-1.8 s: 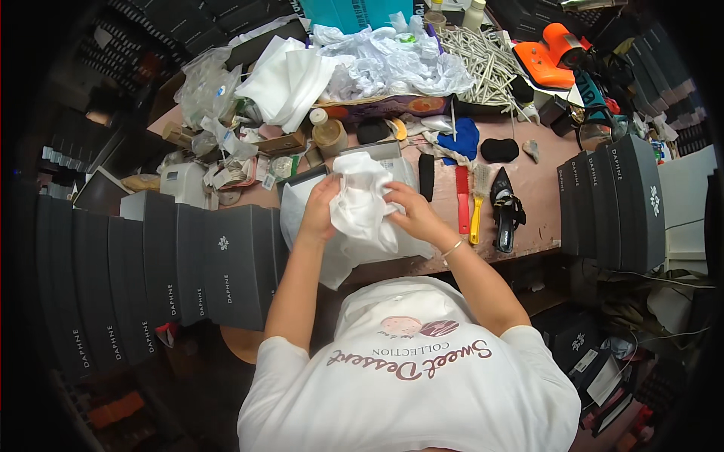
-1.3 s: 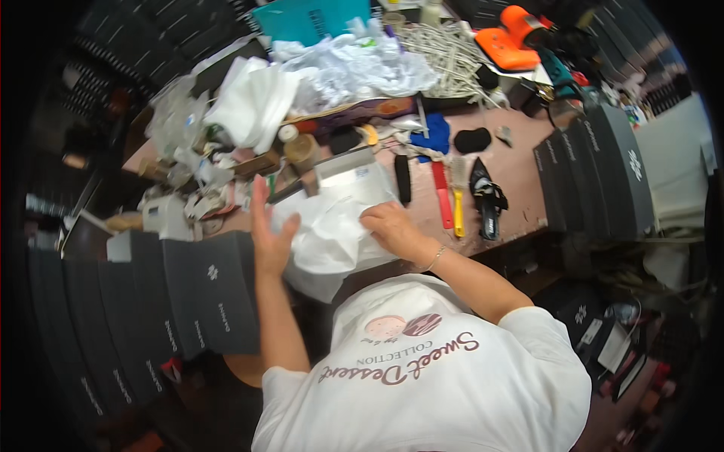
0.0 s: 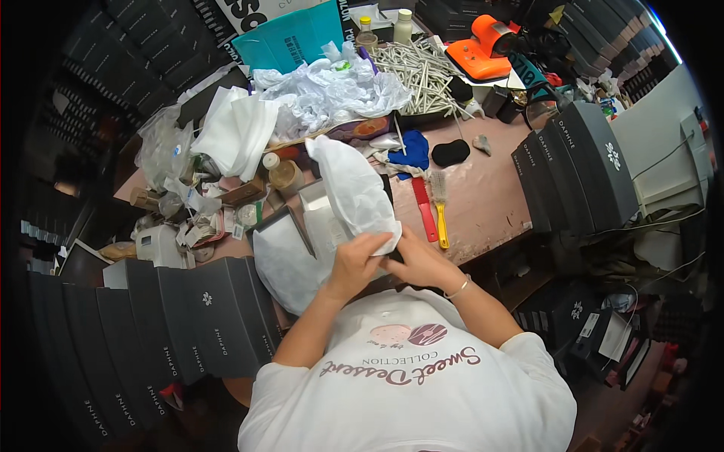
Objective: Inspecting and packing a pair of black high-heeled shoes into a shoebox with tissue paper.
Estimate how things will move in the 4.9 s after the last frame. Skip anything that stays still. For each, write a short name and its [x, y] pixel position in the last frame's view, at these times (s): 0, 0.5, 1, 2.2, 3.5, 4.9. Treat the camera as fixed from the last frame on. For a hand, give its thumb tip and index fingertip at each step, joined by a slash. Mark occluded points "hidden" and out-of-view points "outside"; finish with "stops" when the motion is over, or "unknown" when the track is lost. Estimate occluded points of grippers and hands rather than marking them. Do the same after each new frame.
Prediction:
black high-heeled shoe: [364, 203] [393, 241] [407, 240] [460, 198] stops
wrapped high-heeled shoe: [287, 267] [287, 267] [287, 267] [284, 277] [339, 242] [344, 229]
white shoe dust bag: [356, 192] [350, 216] [357, 217] [462, 196] stops
white ribbed wrapping sheet: [331, 234] [331, 234] [331, 234] [331, 234] [331, 234] [298, 253]
left hand: [373, 250]/[384, 232] [358, 225]/[358, 217] [381, 232]/[382, 219] [338, 305]/[313, 284] [334, 277]/[347, 297] [307, 310]/[312, 304]
right hand: [385, 260]/[384, 227] [410, 220]/[383, 225] [422, 222]/[398, 224] [361, 275]/[344, 239] [357, 260]/[359, 244] [356, 249]/[358, 233]

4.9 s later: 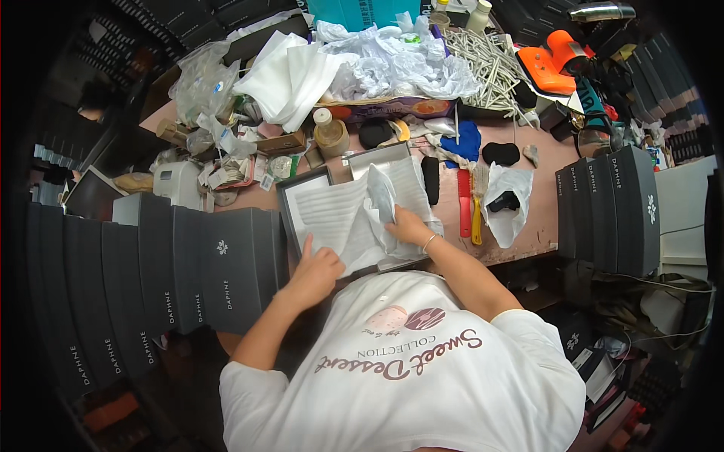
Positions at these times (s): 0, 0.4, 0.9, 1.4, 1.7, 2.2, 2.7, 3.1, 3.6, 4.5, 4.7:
black high-heeled shoe: [505, 202] [505, 202] [505, 202] [505, 202] [505, 202] [510, 205] [358, 252] [376, 198] [376, 202] hidden hidden
wrapped high-heeled shoe: [382, 201] [399, 197] [384, 215] hidden hidden hidden hidden hidden hidden hidden hidden
white shoe dust bag: [507, 201] [507, 201] [507, 201] [507, 201] [507, 201] [501, 209] [352, 241] [376, 192] [375, 199] hidden hidden
white ribbed wrapping sheet: [345, 220] [337, 219] [402, 200] [406, 209] [428, 190] [428, 190] [428, 190] [428, 190] [402, 196] hidden hidden
gray Daphne shoebox lid: [315, 217] [315, 217] [315, 217] [315, 217] [315, 217] [315, 217] [315, 217] [315, 217] [313, 226] [378, 198] [372, 214]
gray shoebox base: [387, 203] [387, 203] [387, 203] [387, 203] [387, 203] [387, 203] [387, 203] [387, 203] [387, 203] [387, 203] [372, 219]
left hand: [327, 277]/[335, 272] [319, 266]/[320, 267] [312, 256]/[295, 238] [390, 252]/[375, 223] [390, 248]/[381, 218] [442, 186]/[448, 189] [307, 259]/[315, 212] [385, 213]/[368, 204] [346, 249]/[338, 235] [345, 238]/[358, 236] [349, 258]/[356, 257]
right hand: [387, 224]/[393, 209] [397, 208]/[402, 195] [379, 238]/[384, 213] [424, 214]/[428, 209] [501, 201]/[516, 178] [522, 188]/[512, 168] [421, 257]/[399, 243] [383, 239]/[389, 206] [415, 234]/[418, 201] [417, 282]/[417, 271] [444, 232]/[446, 231]

